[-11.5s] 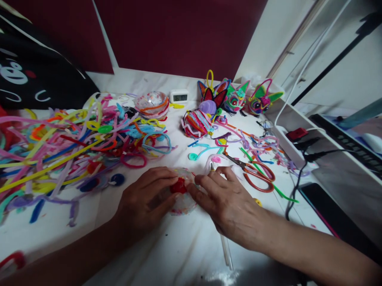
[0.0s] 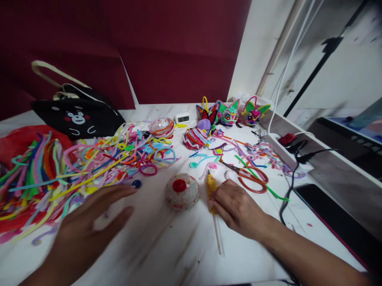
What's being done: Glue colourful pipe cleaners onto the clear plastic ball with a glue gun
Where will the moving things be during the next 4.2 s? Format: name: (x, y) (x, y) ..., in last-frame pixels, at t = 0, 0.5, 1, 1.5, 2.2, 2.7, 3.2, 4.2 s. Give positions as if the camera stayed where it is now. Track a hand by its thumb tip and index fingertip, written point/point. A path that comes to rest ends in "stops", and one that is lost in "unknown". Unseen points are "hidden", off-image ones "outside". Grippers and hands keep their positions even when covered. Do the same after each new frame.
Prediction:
yellow glue gun: (212, 189) (212, 187) (211, 189) (209, 189) (225, 194) (239, 199) stops
light blue pipe cleaner: (165, 155) (165, 155) (165, 155) (165, 155) (165, 155) (165, 155) (165, 155) (161, 148)
left hand: (129, 209)/(131, 192) (176, 194)/(180, 185) (178, 198)/(183, 188) (172, 199)/(176, 186) (178, 203)/(177, 183) (175, 204)/(176, 184) (178, 206)/(177, 184) (157, 146)/(159, 153)
right hand: (211, 200)/(212, 208) (210, 202)/(211, 210) (210, 202)/(210, 209) (210, 201)/(206, 205) (185, 201)/(179, 183) (185, 204)/(180, 185) (186, 203)/(177, 187) (187, 183)/(180, 169)

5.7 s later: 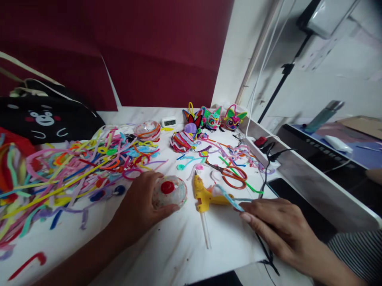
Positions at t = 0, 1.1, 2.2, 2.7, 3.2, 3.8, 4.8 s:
yellow glue gun: (204, 196) (204, 196) (200, 194) (200, 194) (199, 206) (187, 216) (186, 213)
light blue pipe cleaner: (230, 199) (195, 230) (173, 269) (191, 262) (174, 250) (154, 235) (159, 237)
left hand: (176, 203)/(164, 179) (171, 210)/(168, 174) (174, 228)/(178, 230) (175, 230)/(178, 236) unknown
right hand: (249, 216)/(237, 221) (208, 249)/(196, 245) (216, 205)/(206, 200) (211, 199)/(202, 191) (205, 210)/(197, 194) (196, 221)/(188, 204) (199, 222)/(188, 205)

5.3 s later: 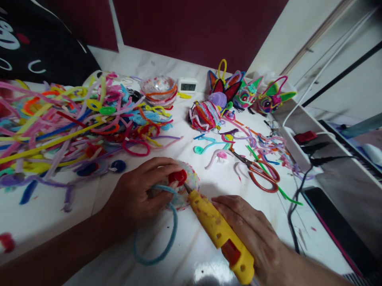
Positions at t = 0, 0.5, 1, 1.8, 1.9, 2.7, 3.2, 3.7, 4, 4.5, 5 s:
right hand: (235, 245)/(212, 210) (234, 247)/(213, 210) (235, 240)/(216, 209) (234, 251)/(213, 213) (231, 250)/(210, 212) (229, 244)/(214, 213) (231, 245)/(217, 210) (229, 262)/(212, 210) (230, 274)/(211, 210) (230, 270)/(209, 213) (226, 269)/(210, 212)

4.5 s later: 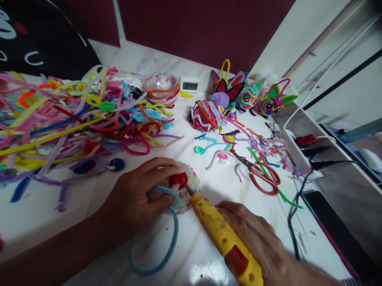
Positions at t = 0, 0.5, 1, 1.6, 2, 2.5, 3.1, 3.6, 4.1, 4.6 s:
yellow glue gun: (226, 238) (225, 238) (228, 232) (228, 232) (225, 221) (225, 224) (226, 228) (224, 221) (224, 220) (223, 218)
right hand: (232, 277)/(211, 216) (228, 276)/(212, 215) (238, 251)/(216, 218) (246, 253)/(219, 220) (230, 236)/(216, 213) (230, 238)/(217, 221) (230, 242)/(214, 216) (225, 233)/(213, 214) (225, 230)/(214, 219) (225, 228)/(214, 219)

